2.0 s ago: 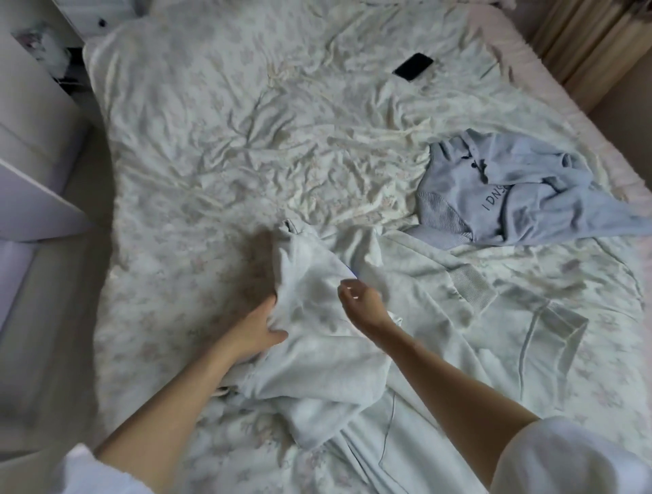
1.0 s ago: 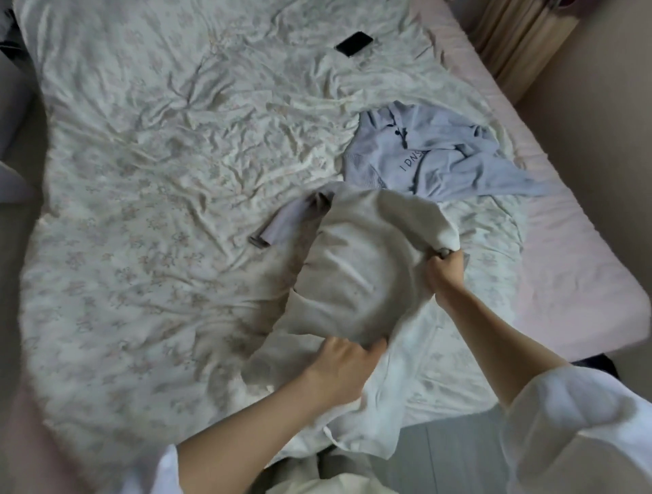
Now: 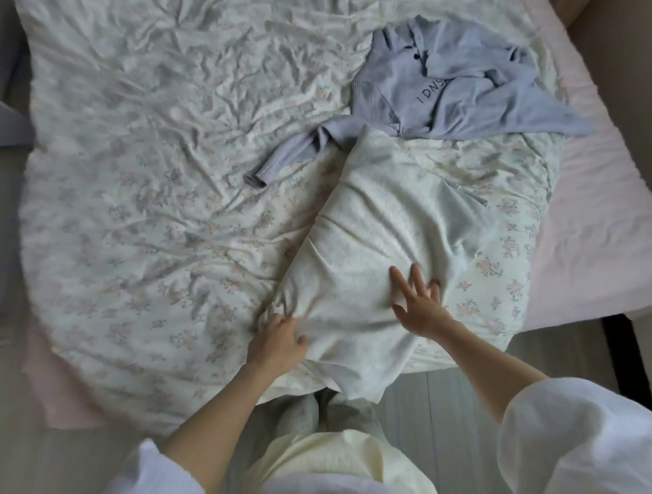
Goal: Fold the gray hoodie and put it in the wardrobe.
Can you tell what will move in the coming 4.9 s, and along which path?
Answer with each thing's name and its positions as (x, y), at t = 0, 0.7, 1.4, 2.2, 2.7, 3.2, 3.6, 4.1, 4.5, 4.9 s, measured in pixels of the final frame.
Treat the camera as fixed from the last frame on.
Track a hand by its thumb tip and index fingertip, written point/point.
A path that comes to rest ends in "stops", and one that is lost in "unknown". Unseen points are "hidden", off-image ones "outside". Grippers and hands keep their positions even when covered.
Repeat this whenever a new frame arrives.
light gray hoodie: (367, 265) (369, 271) (379, 247) (403, 201) (397, 215) (374, 253) (352, 286) (350, 312) (347, 309) (340, 312)
left hand: (304, 332)/(294, 317) (293, 311)/(282, 289) (374, 176)/(347, 164) (394, 91)/(397, 93) (388, 112)/(392, 75) (347, 215)/(348, 217) (357, 171)/(363, 165) (307, 333)/(340, 275) (302, 321)/(325, 276) (341, 289)/(363, 232)
right hand: (392, 305)/(392, 267) (383, 334)/(385, 322) (405, 198)/(424, 165) (459, 139)/(456, 145) (459, 176)/(458, 171) (441, 215)/(437, 209) (390, 346)/(362, 320) (357, 373)/(353, 346) (360, 351)/(380, 308) (364, 342)/(387, 308)

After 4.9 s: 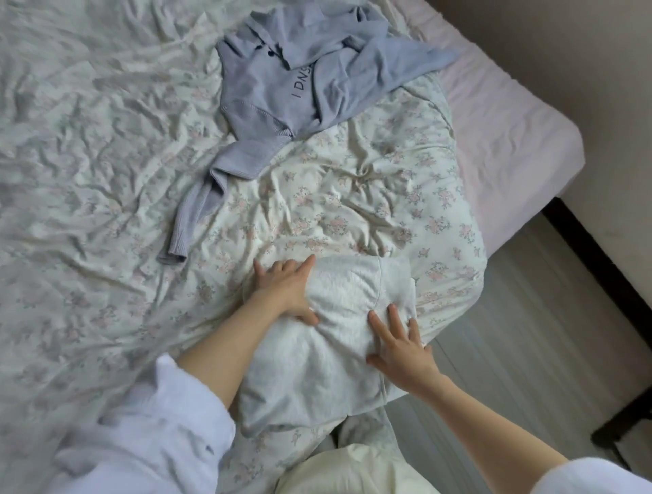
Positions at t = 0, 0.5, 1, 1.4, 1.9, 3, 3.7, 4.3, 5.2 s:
light gray hoodie: (328, 341) (336, 354) outside hidden hidden hidden hidden hidden hidden
left hand: (318, 320)/(309, 251) (316, 326)/(315, 290) (321, 413)/(324, 385) outside unknown
right hand: (365, 355)/(369, 310) (377, 356)/(379, 318) (385, 415)/(395, 339) outside unknown

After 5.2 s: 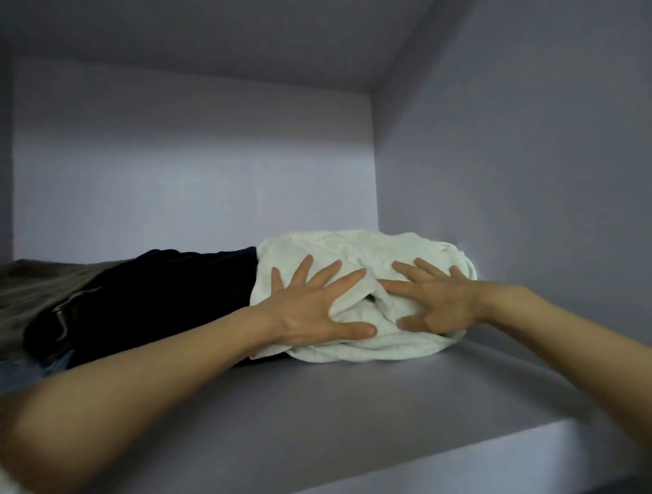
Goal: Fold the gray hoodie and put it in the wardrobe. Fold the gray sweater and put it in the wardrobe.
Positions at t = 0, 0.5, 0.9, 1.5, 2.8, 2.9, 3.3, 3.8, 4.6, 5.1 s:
light gray hoodie: (365, 290) (362, 275) (353, 281) (353, 281) hidden hidden hidden hidden hidden hidden
left hand: (374, 333)/(367, 268) (330, 288)/(360, 244) (346, 317)/(353, 287) (382, 310)/(385, 308) unknown
right hand: (394, 322)/(374, 277) (399, 292)/(385, 262) (395, 306)/(370, 282) (478, 361)/(442, 326) unknown

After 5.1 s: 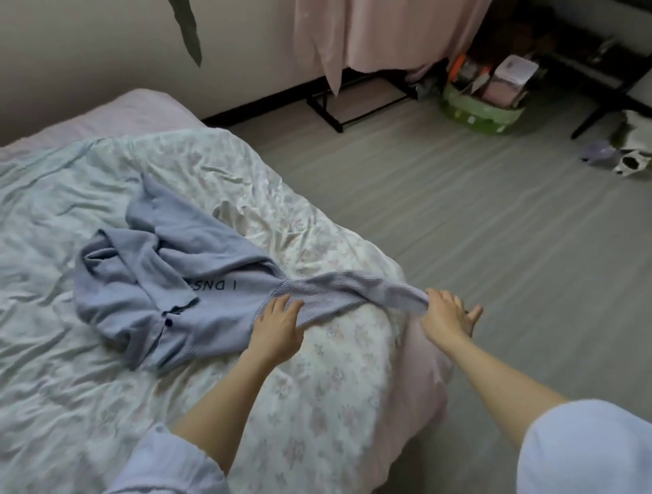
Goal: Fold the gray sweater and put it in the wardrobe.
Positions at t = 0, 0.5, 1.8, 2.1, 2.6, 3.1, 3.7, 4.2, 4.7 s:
gray sweater with black lettering: (183, 280) (177, 279) (342, 300) (431, 147) outside (187, 288) (218, 349) (221, 351) (235, 321)
left hand: (301, 323)/(300, 296) (179, 357)/(175, 314) (262, 275)/(264, 272) (343, 35)/(338, 43) outside (83, 363)/(87, 355) outside/(153, 484) (160, 309)/(165, 300) (198, 251)/(187, 246)
right hand: (432, 310)/(429, 291) (254, 341)/(239, 315) (421, 235)/(426, 252) (564, 42)/(540, 42) outside (295, 330)/(280, 310) (294, 484)/(288, 479) (270, 306)/(267, 296) (277, 239)/(281, 242)

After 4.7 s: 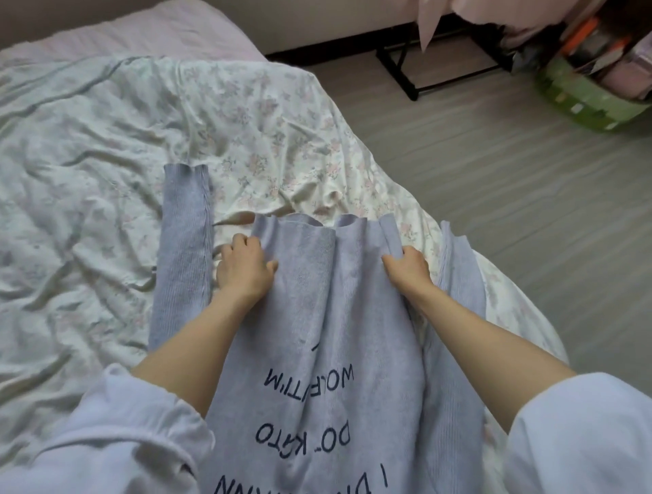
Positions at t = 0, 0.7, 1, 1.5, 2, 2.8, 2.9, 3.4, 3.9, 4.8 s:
gray sweater with black lettering: (316, 372) (312, 380) (306, 379) (312, 381) (307, 422) (309, 410) (307, 399) (306, 407) (286, 447) (302, 426)
left hand: (269, 255)/(253, 243) (309, 272)/(295, 234) (365, 325)/(352, 283) (368, 321)/(353, 308) (193, 335)/(198, 335) (175, 399)/(180, 403) (138, 409)/(151, 411) (95, 436)/(91, 444) (122, 382)/(136, 370) (189, 460)/(180, 413)
right hand: (388, 254)/(389, 257) (463, 275)/(477, 267) (475, 287)/(471, 294) outside (299, 425)/(291, 373) (325, 443)/(319, 396) (315, 439)/(305, 395) (268, 443)/(278, 393) (267, 392)/(270, 389) (316, 298)/(302, 272)

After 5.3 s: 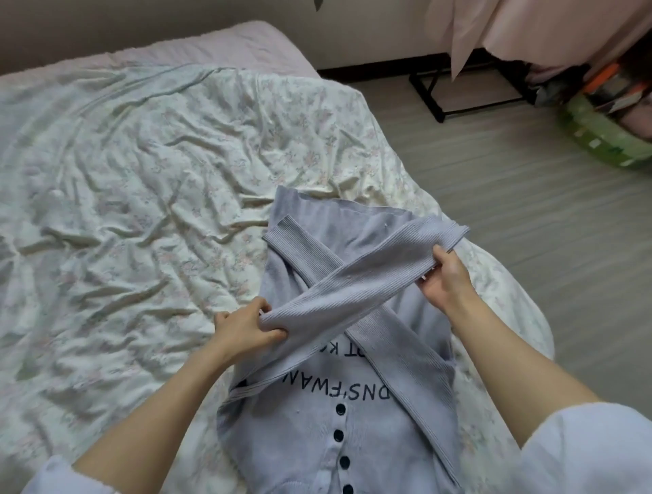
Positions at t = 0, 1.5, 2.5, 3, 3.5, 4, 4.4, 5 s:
gray sweater with black lettering: (346, 341) (346, 398) (360, 294) (353, 295) (359, 366) (295, 378) (291, 384) (328, 457)
left hand: (284, 326)/(268, 315) outside (270, 238)/(275, 240) (277, 308)/(262, 310) (278, 393)/(269, 364) (202, 407)/(238, 414) (280, 432)/(245, 399) (273, 435)/(316, 394)
right hand: (430, 246)/(425, 235) outside (447, 276)/(446, 268) (434, 328)/(443, 331) (460, 370)/(460, 376) (239, 437)/(248, 404) (306, 477)/(304, 430) outside/(392, 396)

